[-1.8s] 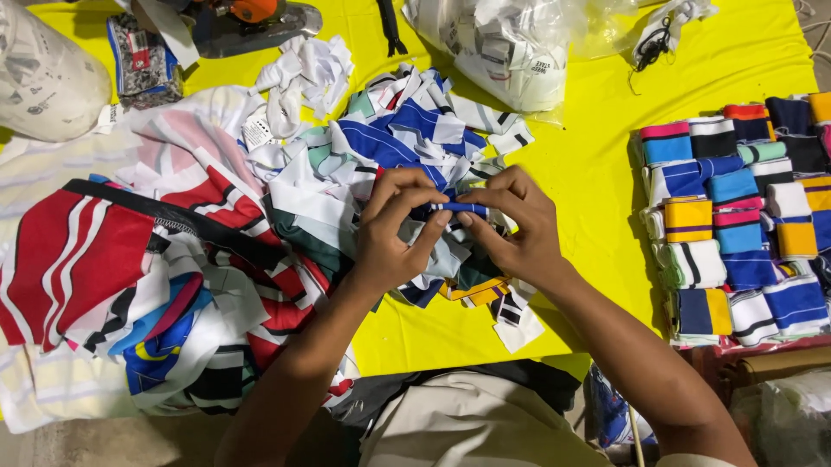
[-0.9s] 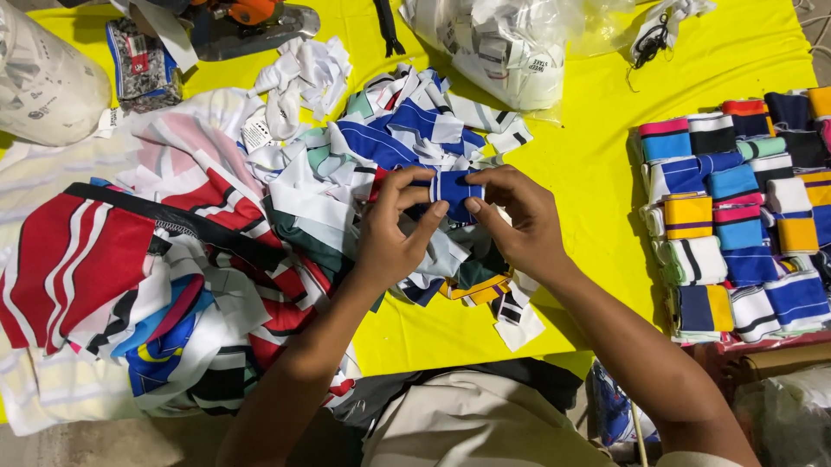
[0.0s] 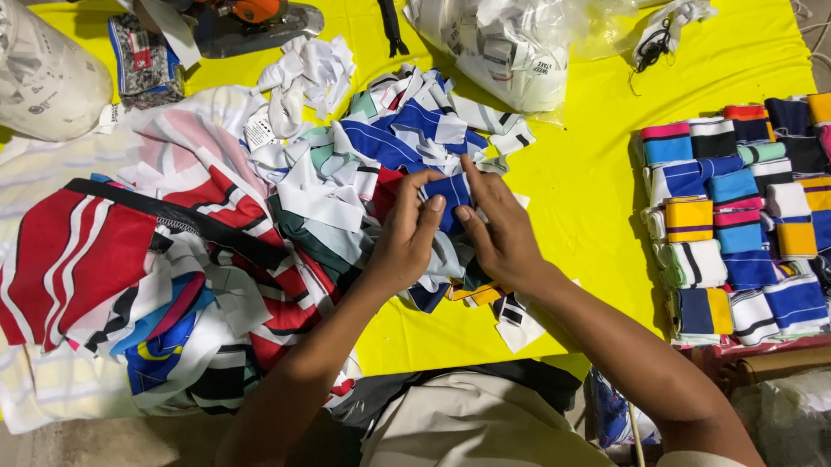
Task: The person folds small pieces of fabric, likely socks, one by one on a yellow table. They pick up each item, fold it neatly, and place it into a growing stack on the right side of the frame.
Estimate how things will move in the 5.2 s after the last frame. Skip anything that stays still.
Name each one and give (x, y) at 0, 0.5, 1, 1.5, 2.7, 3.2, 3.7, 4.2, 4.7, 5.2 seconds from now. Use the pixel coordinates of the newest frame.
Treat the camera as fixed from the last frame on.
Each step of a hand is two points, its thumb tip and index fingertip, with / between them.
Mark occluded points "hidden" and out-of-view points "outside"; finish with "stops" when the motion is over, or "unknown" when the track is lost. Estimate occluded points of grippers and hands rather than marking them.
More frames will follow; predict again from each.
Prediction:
blue fabric strip with thin white stripes: (448, 197) (442, 195) (450, 200) (452, 206) (461, 205) (575, 223) (813, 226) outside outside outside
left hand: (435, 202)/(445, 177) (448, 207)/(442, 163) (441, 203)/(452, 190) (449, 209)/(446, 201) (438, 215)/(451, 191) (568, 231)/(581, 216) (825, 225)/outside outside outside outside
right hand: (467, 209)/(469, 159) (467, 215)/(461, 166) (463, 214)/(460, 196) (465, 210)/(455, 191) (485, 216)/(474, 200) (595, 232)/(605, 191) (830, 241)/(826, 224) outside outside outside

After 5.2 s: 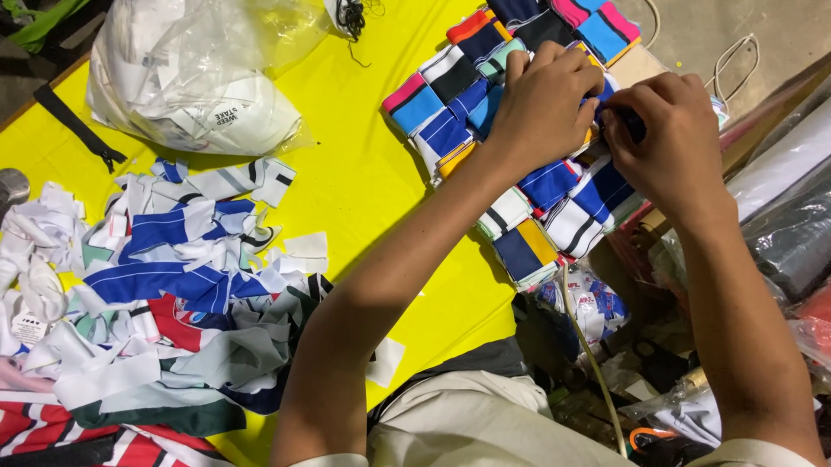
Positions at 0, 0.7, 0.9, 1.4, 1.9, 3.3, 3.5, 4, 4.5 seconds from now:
blue fabric strip with thin white stripes: (605, 93) (600, 93) (600, 91) (587, 100) stops
blue fabric strip with white edges: hidden hidden hidden hidden (190, 291) (193, 276) (185, 291) (201, 309) (192, 305)
left hand: (595, 100)/(598, 91) (575, 120)/(592, 87) (582, 135)/(591, 104) (420, 192)/(424, 185) (184, 292)/(177, 276) (234, 333)/(228, 324) (219, 343)/(220, 323) (209, 324)/(216, 315) (196, 320)/(200, 303)
right hand: (611, 117)/(611, 102) (605, 121)/(603, 82) (597, 112)/(597, 79) (472, 165)/(437, 147) (236, 296)/(219, 270) (184, 284)/(169, 274) (176, 284)/(142, 280) (194, 275)/(161, 241) (186, 262)/(162, 260)

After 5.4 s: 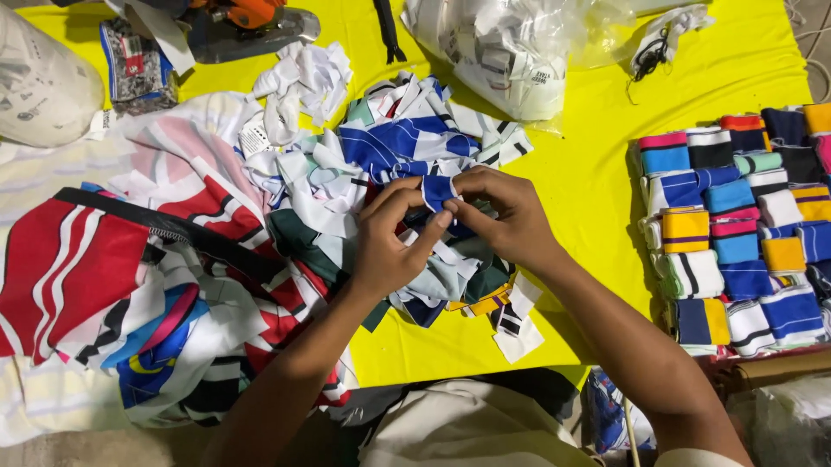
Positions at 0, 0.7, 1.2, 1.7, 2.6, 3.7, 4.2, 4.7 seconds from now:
blue fabric strip with white edges: (439, 196) (442, 198) (442, 200) (442, 205) (448, 202) (443, 200) (442, 204) (446, 213)
left hand: (449, 211)/(436, 213) (430, 211)/(410, 224) (442, 209)/(442, 198) (438, 209)/(439, 197) (441, 212)/(431, 182) (437, 211)/(434, 188) (437, 210)/(436, 195) (439, 214)/(441, 209)
right hand: (451, 206)/(442, 190) (449, 218)/(452, 202) (455, 205)/(447, 182) (453, 207)/(444, 199) (458, 200)/(457, 174) (456, 203)/(449, 180) (452, 203)/(446, 189) (461, 197)/(450, 195)

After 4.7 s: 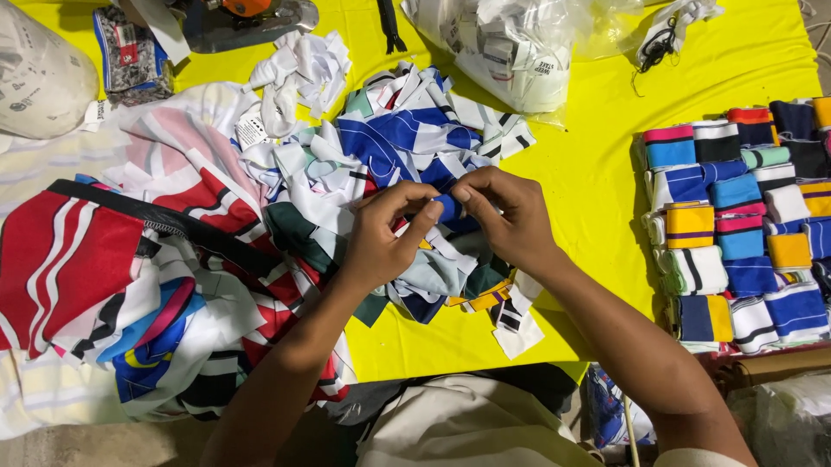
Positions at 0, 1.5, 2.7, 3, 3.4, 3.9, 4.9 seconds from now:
blue fabric strip with white edges: (445, 206) (440, 197) (437, 193) (439, 199) (438, 199) (437, 185) (438, 194)
left hand: (438, 208)/(440, 202) (438, 202)/(438, 189) (443, 208)/(433, 208) (439, 205)/(436, 194) (439, 204)/(434, 196) (432, 201)/(426, 186) (435, 204)/(433, 190)
right hand: (461, 190)/(450, 188) (450, 203)/(444, 183) (459, 196)/(450, 179) (449, 204)/(438, 182) (451, 202)/(440, 184) (459, 199)/(455, 157) (459, 212)/(447, 197)

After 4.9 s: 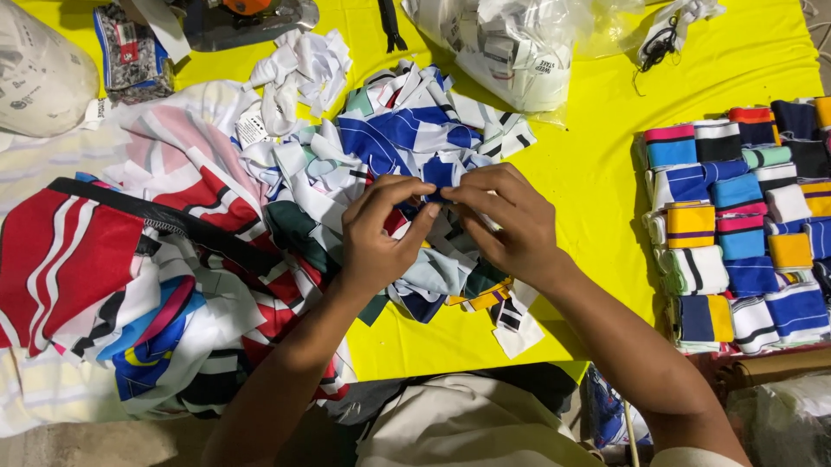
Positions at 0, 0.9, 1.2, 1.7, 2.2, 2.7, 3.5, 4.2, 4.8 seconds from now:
left hand: (435, 202)/(433, 188) (441, 200)/(432, 175) (435, 200)/(425, 184) (436, 206)/(424, 152) (445, 210)/(429, 153) (433, 203)/(436, 187) stops
right hand: (458, 210)/(446, 195) (460, 184)/(453, 167) (464, 187)/(461, 169) (472, 182)/(470, 164) (467, 184)/(469, 166) (450, 199)/(446, 180) (453, 195)/(445, 175) (465, 191)/(446, 181) (449, 208)/(441, 187)

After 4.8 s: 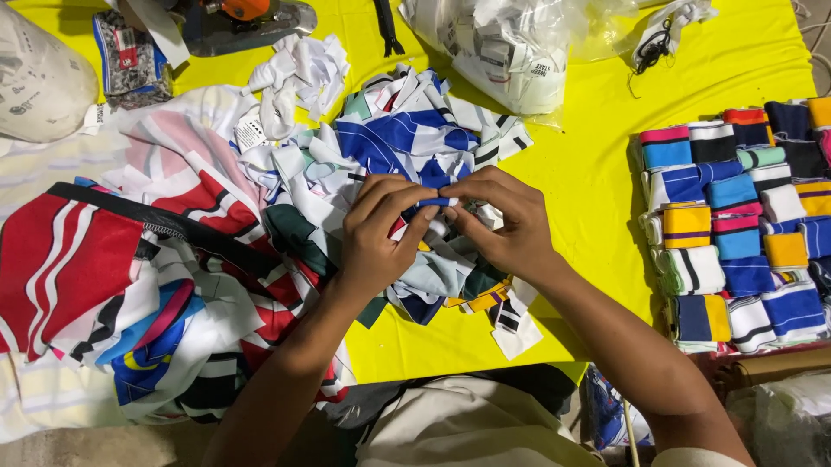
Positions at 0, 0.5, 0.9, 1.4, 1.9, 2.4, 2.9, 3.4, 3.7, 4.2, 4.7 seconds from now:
left hand: (432, 204)/(436, 194) (436, 213)/(430, 202) (442, 214)/(435, 182) (431, 207)/(437, 192) (437, 208)/(437, 198) (425, 201)/(426, 183) (422, 202)/(432, 177) (440, 212)/(436, 181) (433, 205)/(435, 196) (437, 208)/(423, 193) (433, 209)/(432, 190)
right hand: (450, 210)/(442, 189) (463, 200)/(455, 179) (466, 192)/(468, 168) (458, 197)/(447, 179) (454, 200)/(445, 187) (457, 194)/(439, 157) (449, 203)/(436, 156) (451, 203)/(443, 184) (447, 208)/(440, 191) (459, 200)/(456, 166) (451, 204)/(442, 185)

